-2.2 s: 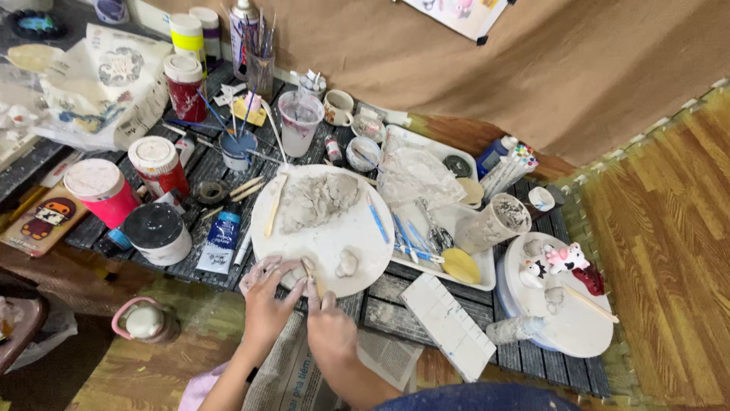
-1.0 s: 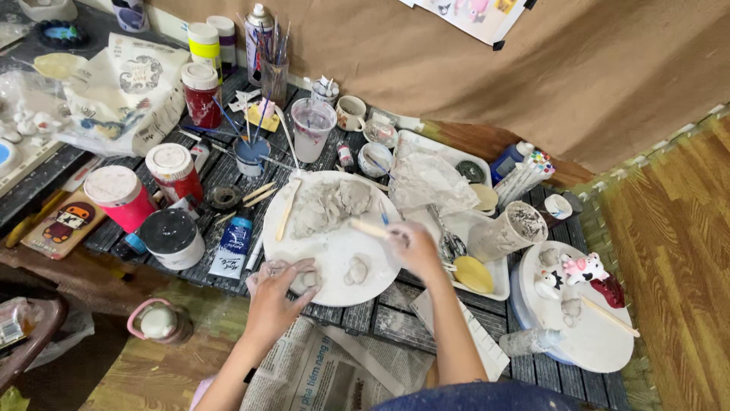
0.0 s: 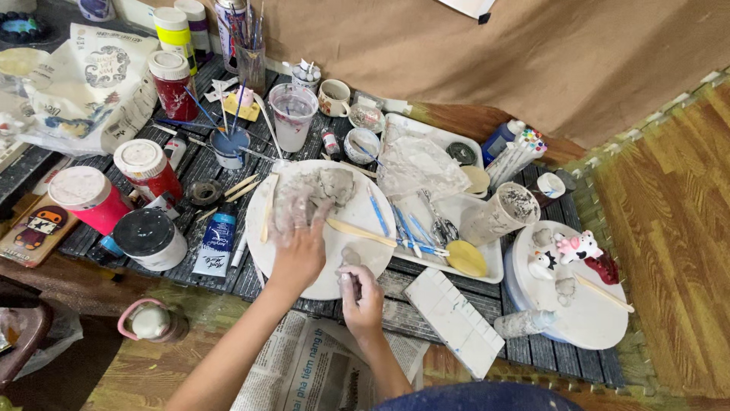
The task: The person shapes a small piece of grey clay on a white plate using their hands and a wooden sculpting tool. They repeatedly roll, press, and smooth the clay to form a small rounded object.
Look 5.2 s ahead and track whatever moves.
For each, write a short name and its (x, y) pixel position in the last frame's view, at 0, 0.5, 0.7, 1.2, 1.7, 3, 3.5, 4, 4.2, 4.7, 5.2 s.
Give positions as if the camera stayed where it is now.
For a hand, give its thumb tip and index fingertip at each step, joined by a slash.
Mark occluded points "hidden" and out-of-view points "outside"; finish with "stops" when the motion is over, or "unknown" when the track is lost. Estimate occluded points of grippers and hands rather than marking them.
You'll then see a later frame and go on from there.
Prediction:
small rounded piece of grey clay: (299, 278) (305, 278) (307, 279) (317, 280) (320, 279) (314, 279) (314, 280) (316, 280) (318, 279) (317, 280) (312, 277)
left hand: (314, 233)/(319, 202) (327, 230)/(311, 192) (300, 233)/(296, 207) (321, 293)/(317, 267) (323, 292)/(318, 269) (318, 293)/(316, 273) (313, 293)/(310, 274) (311, 298)/(305, 282) (315, 290)/(310, 278) (324, 298)/(320, 272) (318, 299)/(301, 253)
right hand: (344, 275)/(342, 271) (343, 272)/(340, 268) (333, 290)/(331, 279) (334, 300)/(331, 277) (335, 297)/(338, 281) (331, 299)/(328, 271) (327, 301)/(330, 276) (331, 299)/(329, 279) stops

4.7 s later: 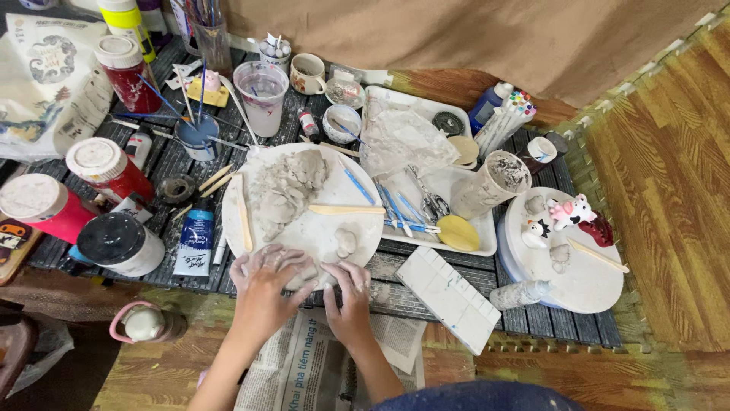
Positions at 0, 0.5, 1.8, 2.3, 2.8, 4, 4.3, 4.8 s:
small rounded piece of grey clay: (307, 272) (301, 269) (303, 278) (302, 289) (317, 302) stops
left hand: (315, 290)/(308, 263) (309, 291)/(288, 246) (313, 294)/(288, 252) (311, 302)/(294, 271) (324, 317)/(301, 274) (327, 316)/(285, 285) (323, 316)/(289, 285) (316, 316)/(295, 287)
right hand: (326, 286)/(326, 266) (323, 288)/(326, 266) (320, 292)/(319, 275) (333, 297)/(329, 280) (331, 303)/(326, 294) (333, 304)/(331, 289) (335, 308)/(329, 293) (328, 308)/(327, 289)

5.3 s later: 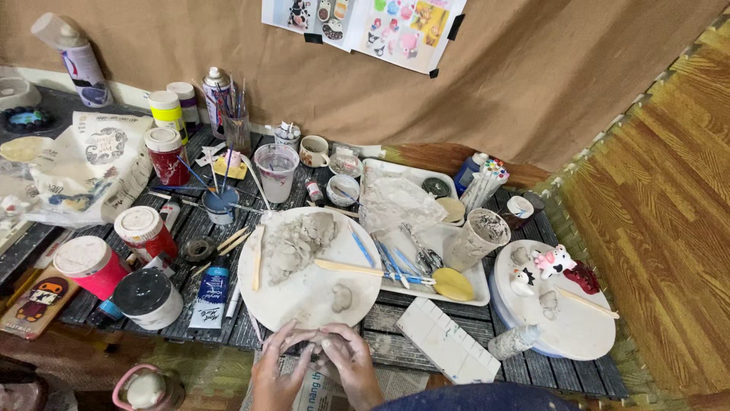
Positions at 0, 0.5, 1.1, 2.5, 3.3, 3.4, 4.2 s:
small rounded piece of grey clay: (316, 339) (294, 322) (296, 321) (321, 319) (314, 320) (311, 317) (314, 314)
left hand: (313, 349)/(292, 320) (300, 337)/(284, 306) (303, 341)/(281, 306) (321, 338)/(311, 307) (311, 335)/(306, 307) stops
right hand: (325, 342)/(321, 331) (300, 313)/(300, 304) (304, 319)/(303, 307) (324, 326)/(328, 312) (322, 326)/(318, 308) stops

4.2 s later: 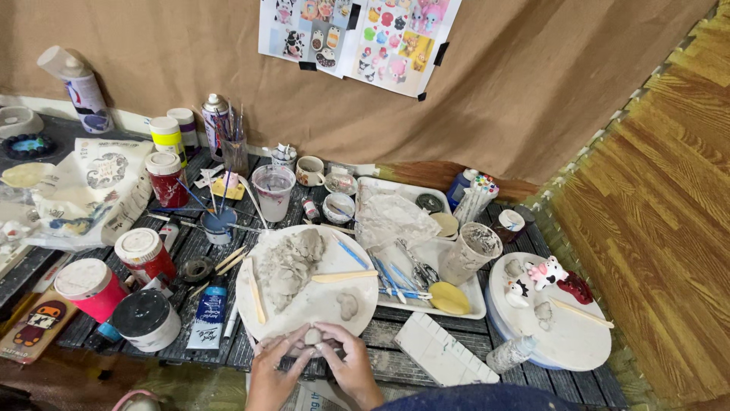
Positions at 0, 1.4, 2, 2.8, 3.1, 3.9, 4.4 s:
right hand: (319, 346)/(317, 324) (320, 348)/(314, 325) (334, 345)/(327, 323) (343, 343)/(340, 326) (336, 348)/(330, 328) (331, 358)/(320, 328) (323, 357)/(308, 338)

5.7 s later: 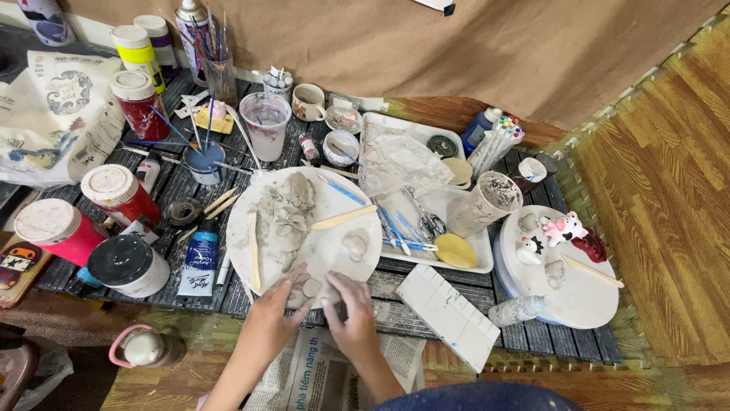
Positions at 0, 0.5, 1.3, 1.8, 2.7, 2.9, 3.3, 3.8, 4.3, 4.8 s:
small rounded piece of grey clay: (311, 288) (307, 281) (315, 296) (314, 294) (315, 286) (313, 290) (325, 285) (327, 285) (324, 283) (318, 280)
left hand: (311, 302)/(302, 265) (316, 310)/(306, 275) (317, 310)/(310, 282) (318, 306)/(307, 285) (314, 305)/(304, 273) (312, 303)/(312, 282) (314, 298)/(315, 283) (318, 304)/(317, 286) (315, 292)/(310, 273) (316, 294)/(313, 268)
right hand: (324, 299)/(327, 276) (326, 307)/(314, 285) (327, 304)/(326, 281) (331, 299)/(331, 277) (319, 291)/(321, 279) (320, 294)/(321, 278) (335, 294)/(337, 285) (328, 301)/(333, 278) (332, 295)/(334, 274) (325, 290)/(325, 271)

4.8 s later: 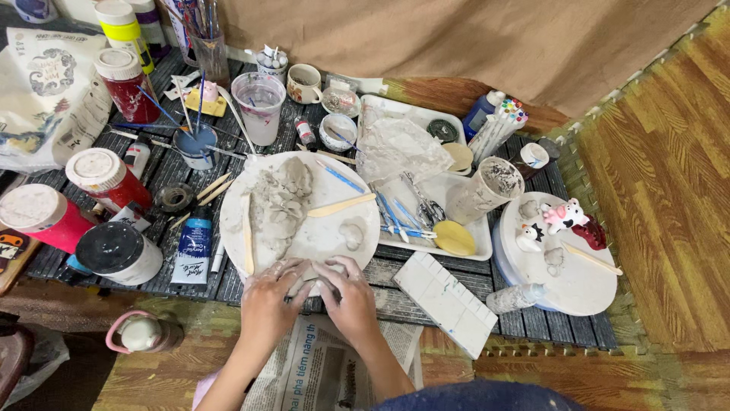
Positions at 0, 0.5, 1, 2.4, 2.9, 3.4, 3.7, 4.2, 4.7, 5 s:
left hand: (310, 287)/(306, 261) (313, 288)/(287, 249) (310, 288)/(292, 256) (304, 283)/(299, 269) (310, 286)/(305, 261) (318, 293)/(312, 258) (316, 292)/(307, 261) (310, 295)/(293, 259) (305, 295)/(291, 271) (305, 298)/(278, 267)
right hand: (318, 283)/(319, 263) (322, 282)/(325, 263) (322, 282)/(327, 265) (315, 279)/(314, 267) (319, 280)/(320, 268) (327, 293)/(342, 262) (324, 288)/(334, 262) (326, 288)/(340, 262) (320, 290)/(331, 264) (316, 291)/(331, 265)

